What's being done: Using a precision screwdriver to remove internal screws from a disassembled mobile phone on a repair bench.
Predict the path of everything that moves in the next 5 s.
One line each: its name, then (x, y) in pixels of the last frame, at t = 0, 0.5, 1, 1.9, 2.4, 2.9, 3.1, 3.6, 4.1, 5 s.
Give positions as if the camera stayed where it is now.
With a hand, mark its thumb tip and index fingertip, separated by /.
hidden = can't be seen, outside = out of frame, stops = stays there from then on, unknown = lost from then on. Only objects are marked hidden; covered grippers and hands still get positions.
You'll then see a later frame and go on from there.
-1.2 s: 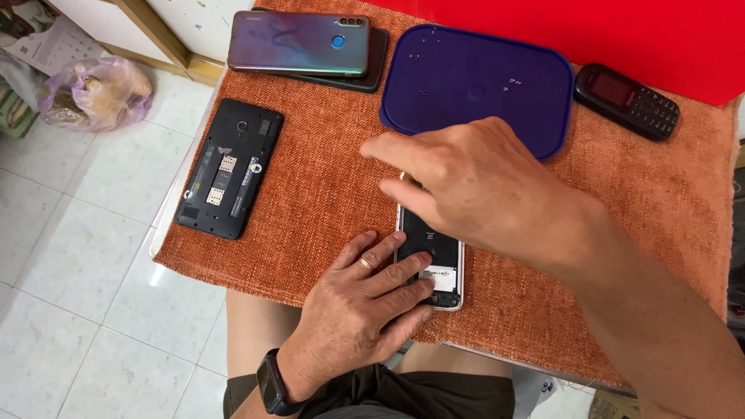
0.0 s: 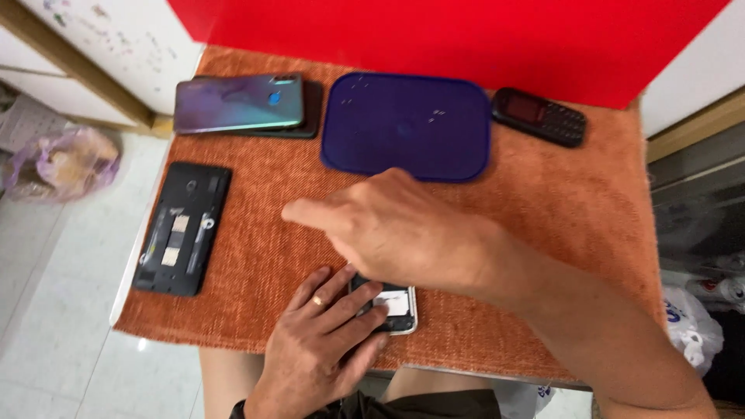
gold precision screwdriver: hidden hidden (644, 39) (665, 41) (600, 90) (528, 144) (421, 189) (491, 126) (491, 128) (466, 166)
left hand: (387, 333)/(385, 312) (374, 321)/(377, 303) (420, 147)/(424, 111) (422, 132)/(423, 117) (401, 142)/(420, 137) (323, 218)/(328, 208) (332, 261)/(332, 253) (331, 275)/(329, 264) stops
right hand: (339, 215)/(288, 213) (354, 189)/(314, 175) (653, 2)/outside outside unknown

